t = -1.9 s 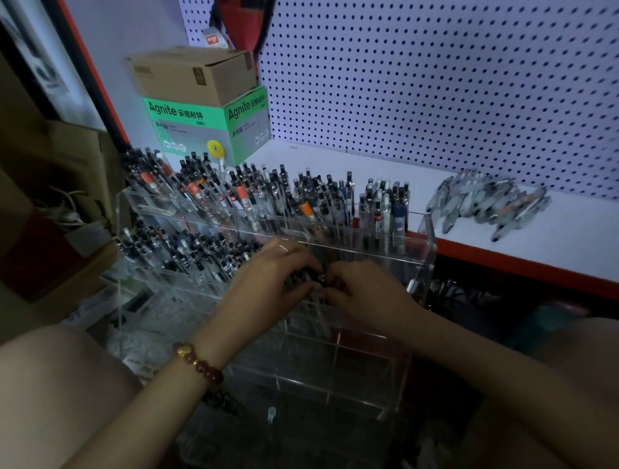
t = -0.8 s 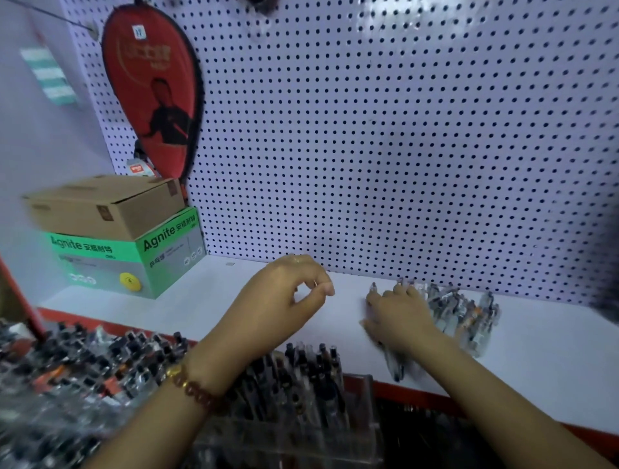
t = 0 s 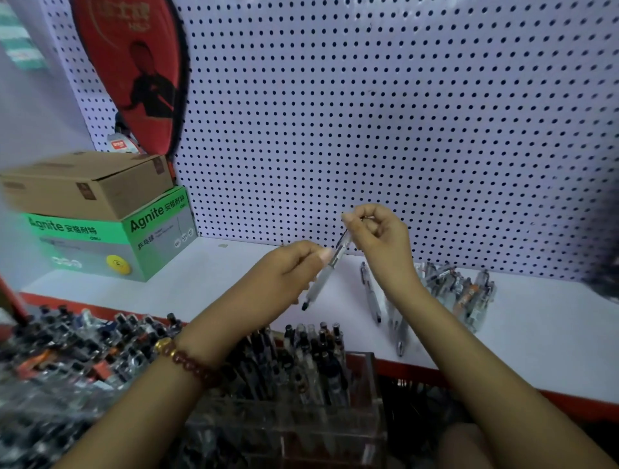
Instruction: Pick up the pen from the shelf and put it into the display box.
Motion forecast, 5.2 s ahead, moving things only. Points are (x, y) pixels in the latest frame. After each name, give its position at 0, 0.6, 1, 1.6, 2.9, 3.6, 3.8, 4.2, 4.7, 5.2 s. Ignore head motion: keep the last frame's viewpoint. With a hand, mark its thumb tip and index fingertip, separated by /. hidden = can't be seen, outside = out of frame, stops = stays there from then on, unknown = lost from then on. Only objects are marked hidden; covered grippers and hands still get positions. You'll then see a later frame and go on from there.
bunch of clear gel pens: (327, 268) (323, 222) (327, 222) (336, 176) (261, 460) outside outside hidden hidden hidden
left hand: (330, 253)/(335, 263) (308, 238)/(310, 258) (313, 239)/(311, 256) (305, 205)/(328, 221) outside/(231, 467) outside/(228, 456) outside/(234, 448) outside/(240, 457) (329, 350)/(339, 345) (466, 319)/(466, 324)
right hand: (345, 212)/(350, 222) (365, 272)/(380, 279) (363, 278)/(373, 255) (324, 189)/(323, 183) outside/(243, 428) (230, 466)/(235, 428) (236, 462)/(226, 417) (286, 415)/(270, 405) (466, 305)/(479, 305) (463, 296)/(464, 308)

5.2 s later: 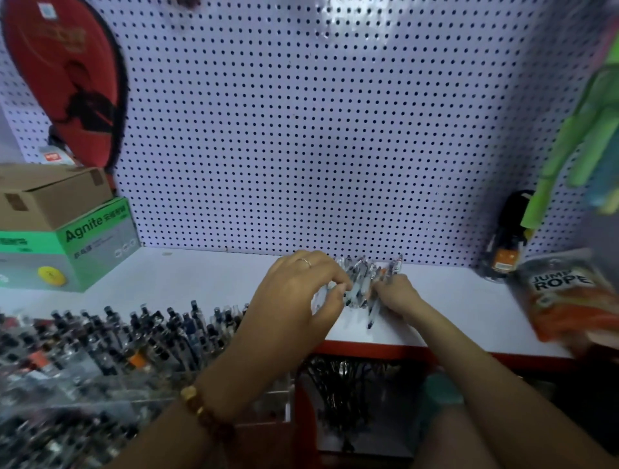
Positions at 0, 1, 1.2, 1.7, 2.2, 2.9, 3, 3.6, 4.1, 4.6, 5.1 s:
bunch of clear gel pens: (387, 280) (319, 283) (296, 348) (232, 437) (213, 465) hidden hidden hidden hidden hidden hidden
bunch of pens, one with an orange label: hidden hidden hidden hidden hidden hidden hidden (378, 277) (387, 268) (291, 251) (184, 356)
left hand: (341, 284)/(347, 290) (313, 334)/(300, 372) (271, 420)/(277, 438) (193, 435)/(200, 440) (192, 423)/(198, 420) (295, 279)/(304, 287) (314, 273)/(323, 282) (322, 285)/(333, 292) (317, 285)/(328, 293) (308, 268)/(320, 251) (190, 345)/(218, 343)
right hand: (377, 283)/(378, 292) (310, 306)/(306, 306) (265, 346)/(269, 371) (195, 447)/(218, 416) (222, 447)/(207, 416) (372, 290)/(380, 274) (370, 285)/(374, 276) (366, 293)/(372, 293) (385, 271)/(385, 262) (293, 292)/(293, 272) (198, 403)/(196, 346)

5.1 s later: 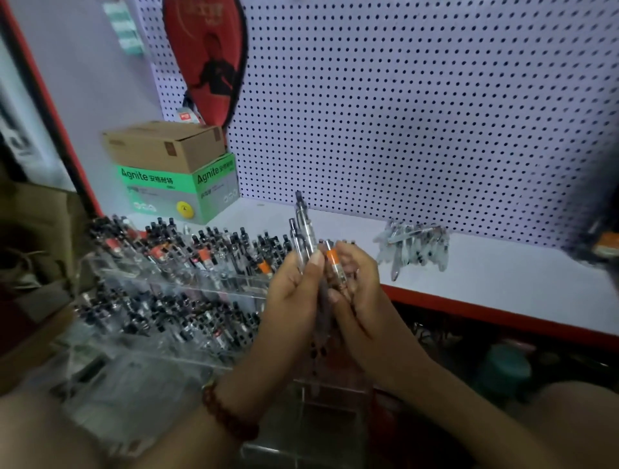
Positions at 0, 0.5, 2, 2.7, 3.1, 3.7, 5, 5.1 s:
bunch of pens, one with an orange label: (315, 256) (337, 285) (323, 341) hidden hidden hidden hidden hidden
bunch of clear gel pens: hidden hidden hidden hidden hidden (425, 241) (415, 172) (410, 177)
left hand: (321, 249)/(334, 256) (339, 300)/(334, 319) (312, 352)/(315, 320) (325, 330)/(318, 315) (362, 221)/(354, 231) (388, 202)/(384, 214) (407, 187)/(408, 205) (402, 193)/(404, 208)
right hand: (326, 288)/(327, 248) (326, 289)/(332, 291) (320, 353)/(318, 327) (378, 259)/(364, 264) (416, 230)/(435, 228) (411, 225)/(440, 223) (455, 147)/(410, 166) (458, 184)/(440, 202)

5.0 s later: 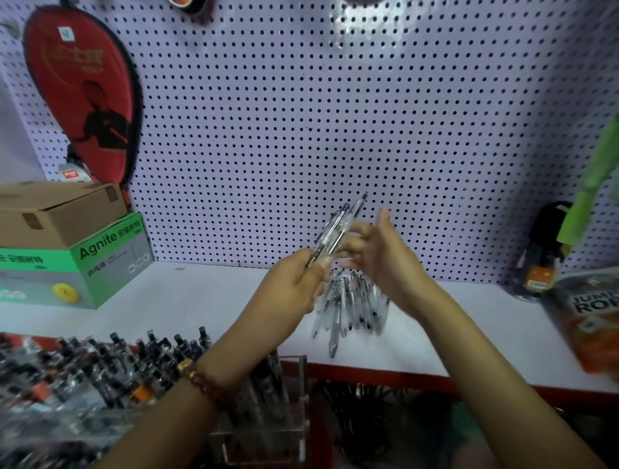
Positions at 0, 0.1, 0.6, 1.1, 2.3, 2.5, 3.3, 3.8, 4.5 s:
bunch of clear gel pens: (334, 237) (329, 242) (326, 253) (322, 241) (266, 463) outside outside outside hidden
left hand: (327, 255)/(330, 278) (322, 262)/(328, 280) (318, 273)/(325, 277) (319, 258)/(329, 268) outside/(233, 454) outside/(236, 465) outside/(224, 453) outside/(225, 461) (298, 325)/(289, 321)
right hand: (373, 206)/(330, 227) (387, 237)/(373, 256) (393, 306)/(395, 305) (333, 244)/(344, 258) (222, 468)/(237, 438) outside/(242, 440) outside/(241, 445) outside (363, 306)/(382, 303)

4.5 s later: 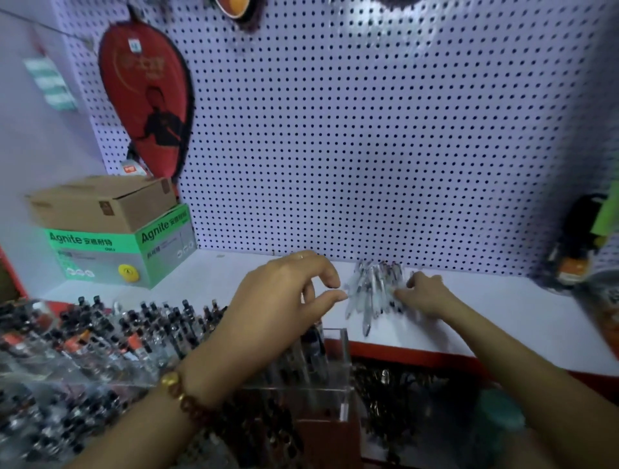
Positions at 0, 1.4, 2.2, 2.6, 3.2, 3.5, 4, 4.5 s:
bunch of grey-grip gel pens: (406, 290) (357, 226) (257, 326) (298, 389) (335, 382) (324, 414) (305, 424) (295, 438)
left hand: (348, 293)/(339, 290) (370, 224)/(379, 236) (264, 328)/(280, 330) (324, 453)/(292, 359) (291, 448)/(295, 404) (287, 457)/(292, 399) (287, 442)/(287, 395) (293, 457)/(272, 391)
right hand: (394, 291)/(412, 291) (361, 248)/(341, 224) (261, 393)/(274, 364) (239, 419)/(268, 400) (300, 357)/(321, 381) (286, 385)/(327, 419) (266, 443)/(283, 406) (318, 441)/(320, 430)

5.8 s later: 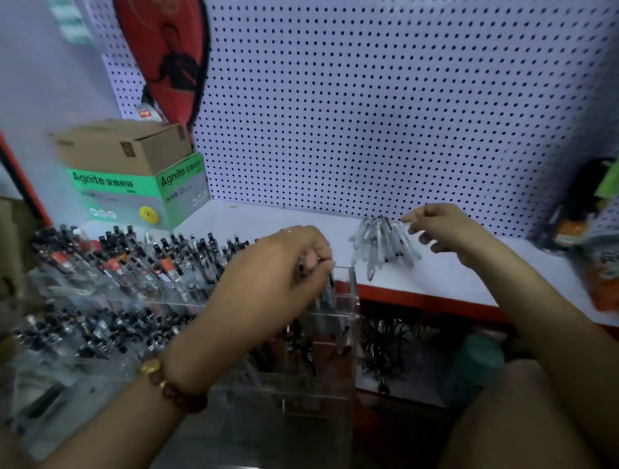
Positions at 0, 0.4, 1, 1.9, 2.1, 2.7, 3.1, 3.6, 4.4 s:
bunch of white and clear pens: (408, 247) (408, 242) (421, 204) (361, 173) (359, 177) (304, 258) (333, 279) (341, 323) (334, 339)
clear pen with dark clicker: hidden hidden hidden (423, 230) (420, 176) (322, 258) hidden hidden hidden
left hand: (335, 260)/(330, 264) (379, 210)/(379, 211) (389, 193)/(390, 194) (375, 161)/(389, 171) (371, 163)/(387, 173) (326, 253)/(326, 281) (335, 317)/(331, 287) (314, 342)/(315, 326) (336, 350)/(342, 326)
right hand: (419, 223)/(405, 225) (408, 251)/(419, 253) (414, 208)/(417, 216) (419, 240)/(431, 247) (404, 205)/(403, 204) (329, 262)/(328, 257) (306, 286)/(304, 295) (322, 314)/(332, 319) (317, 351)/(337, 325)

